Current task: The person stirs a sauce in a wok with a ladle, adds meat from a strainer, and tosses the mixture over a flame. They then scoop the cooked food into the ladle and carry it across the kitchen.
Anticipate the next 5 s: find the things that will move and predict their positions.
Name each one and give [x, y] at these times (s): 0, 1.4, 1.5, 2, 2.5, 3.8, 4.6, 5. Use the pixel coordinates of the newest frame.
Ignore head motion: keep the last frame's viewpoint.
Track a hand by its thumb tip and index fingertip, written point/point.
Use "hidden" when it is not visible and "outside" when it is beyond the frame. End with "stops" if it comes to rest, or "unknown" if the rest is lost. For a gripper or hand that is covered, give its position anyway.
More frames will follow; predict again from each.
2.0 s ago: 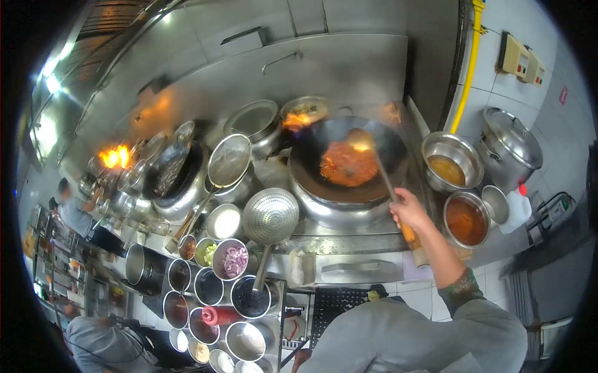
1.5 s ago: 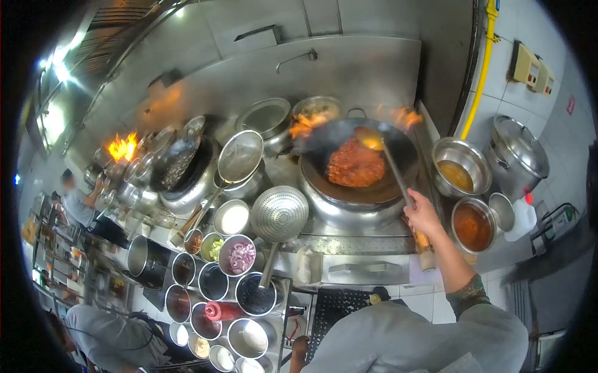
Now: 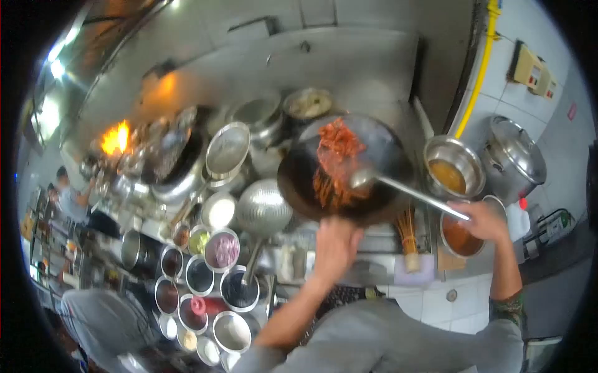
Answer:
black wok: [344, 179] [349, 158] [351, 156] [351, 156] [352, 169] [343, 156] [335, 164] [339, 155]
long metal ladle with wooden handle: [411, 193] [396, 169] [388, 172] [386, 165] [409, 184] [396, 177] [406, 184] [397, 174]
left hand: [358, 227]/[352, 226] [359, 211]/[354, 200] [360, 217]/[355, 200] [338, 245]/[329, 231] [366, 211]/[358, 210] [349, 216]/[344, 214] [342, 217]/[336, 212] [326, 236]/[322, 221]
right hand: [458, 221]/[447, 201] [403, 204]/[407, 188] [398, 203]/[400, 187] [415, 198]/[408, 178] [458, 207]/[444, 188] [438, 209]/[429, 188] [453, 221]/[445, 199] [405, 221]/[411, 202]

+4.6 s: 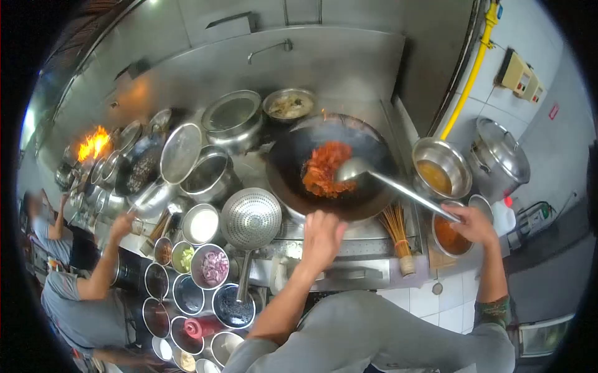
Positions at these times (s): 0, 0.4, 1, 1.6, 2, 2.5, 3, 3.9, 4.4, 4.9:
black wok: [332, 173] [333, 162] [333, 162] [339, 176] [336, 189] [334, 188] [335, 174] [333, 163] stops
long metal ladle with wooden handle: [405, 191] [392, 180] [366, 188] [404, 201] [403, 203] [407, 193] [405, 189] [469, 269] [420, 212] [367, 186]
crumpled off-white cloth: [281, 272] [281, 272] [281, 272] [281, 272] [281, 272] [281, 272] [281, 272] [283, 265] [287, 273] [317, 231]
left hand: [343, 229]/[336, 224] [327, 249]/[321, 233] [278, 264]/[275, 258] [351, 226]/[343, 222] [346, 258]/[339, 252] [348, 257]/[342, 254] [347, 242]/[340, 240] [290, 273]/[280, 271] [278, 261]/[284, 258] [300, 216]/[317, 220]
right hand: [452, 226]/[443, 206] [402, 227]/[406, 208] [392, 226]/[388, 205] [455, 232]/[444, 212] [446, 233]/[436, 213] [452, 224]/[441, 203] [450, 232]/[444, 211] [462, 314]/[474, 295] [426, 266]/[436, 243] [379, 218]/[380, 202]

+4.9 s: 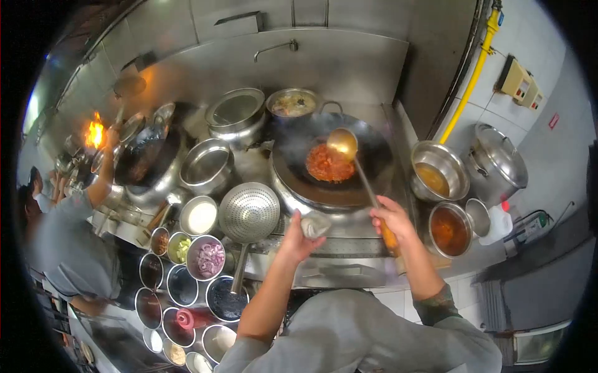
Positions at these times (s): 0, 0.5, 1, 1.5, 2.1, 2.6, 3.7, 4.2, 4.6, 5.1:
black wok: [332, 159] [334, 163] [338, 178] [333, 174] [339, 162] [335, 158] [336, 159] [336, 158] [343, 163] [339, 164]
long metal ladle with wooden handle: [365, 183] [395, 197] [401, 199] [399, 200] [392, 187] [393, 186] [358, 174] [384, 175] [396, 195] [389, 184]
crumpled off-white cloth: [315, 225] [334, 223] [335, 241] [330, 226] [335, 221] [333, 216] [318, 238] [338, 213] [347, 217] [340, 227]
left hand: [298, 210]/[315, 214] [331, 209]/[333, 207] [332, 226]/[336, 221] [327, 211]/[332, 211] [331, 213]/[333, 212] [328, 201]/[332, 202] [304, 223]/[314, 225] [332, 202]/[336, 202] [338, 208]/[343, 207] [332, 217]/[337, 218]
right hand: [376, 214]/[378, 199] [440, 232]/[431, 212] [446, 227]/[435, 208] [451, 236]/[440, 214] [430, 215]/[419, 197] [423, 227]/[421, 208] [375, 206]/[374, 187] [398, 225]/[401, 203] [441, 233]/[431, 210] [434, 218]/[421, 198]

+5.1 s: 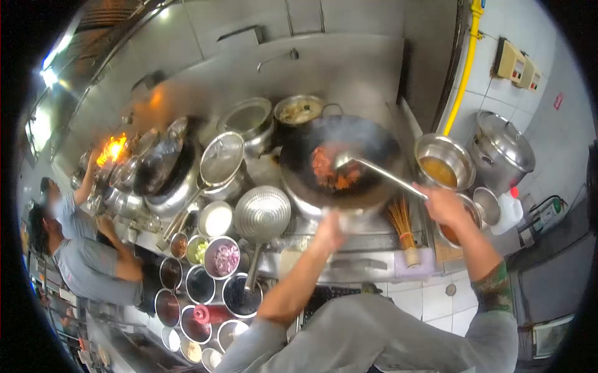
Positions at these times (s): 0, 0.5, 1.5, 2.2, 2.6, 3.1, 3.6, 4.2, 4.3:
long metal ladle with wooden handle: [388, 176] [394, 179] [376, 167] [392, 185] [396, 178] [396, 178] [395, 189] [398, 180] [397, 182]
crumpled off-white cloth: [344, 221] [346, 230] [311, 248] [345, 214] [345, 242] [346, 246] [343, 212] [340, 231] [342, 214]
left hand: [337, 213]/[343, 214] [340, 223]/[344, 220] [305, 230]/[315, 232] [339, 205]/[343, 202] [343, 229]/[346, 224] [341, 224]/[344, 218] [339, 202]/[342, 202] [337, 218]/[340, 215] [338, 202]/[341, 204]
right hand: [435, 206]/[420, 188] [440, 212]/[429, 192] [385, 199]/[387, 184] [439, 215]/[428, 196] [438, 208]/[426, 190] [436, 215]/[429, 194] [440, 228]/[433, 208] [445, 209]/[434, 189] [444, 206]/[431, 188]

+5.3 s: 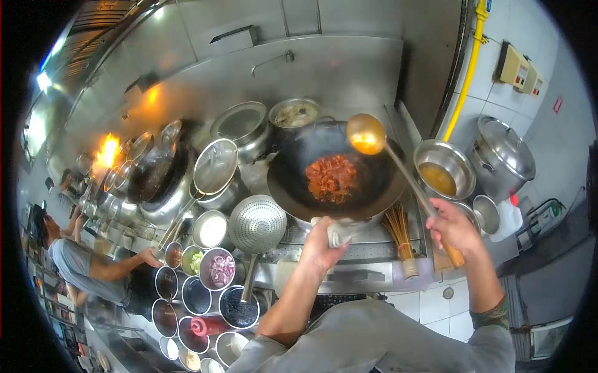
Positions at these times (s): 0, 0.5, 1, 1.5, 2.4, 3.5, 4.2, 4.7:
black wok: [336, 173] [342, 178] [328, 188] [326, 158] [341, 162] [326, 172] [326, 172] hidden
long metal ladle with wooden handle: [407, 177] [366, 200] [388, 186] [360, 193] [364, 196] [330, 217] outside hidden
crumpled off-white cloth: [336, 233] [332, 242] [326, 244] [327, 242] [336, 243] [324, 304] outside outside
left hand: [332, 219]/[335, 215] [328, 229]/[333, 229] [321, 226]/[325, 224] [329, 238]/[318, 222] [341, 239]/[324, 225] [317, 293]/[323, 290] outside outside
right hand: [430, 223]/[426, 203] [390, 214]/[383, 218] [409, 195]/[402, 199] [394, 215]/[379, 216] [416, 229]/[390, 223] [376, 234]/[355, 228] outside unknown

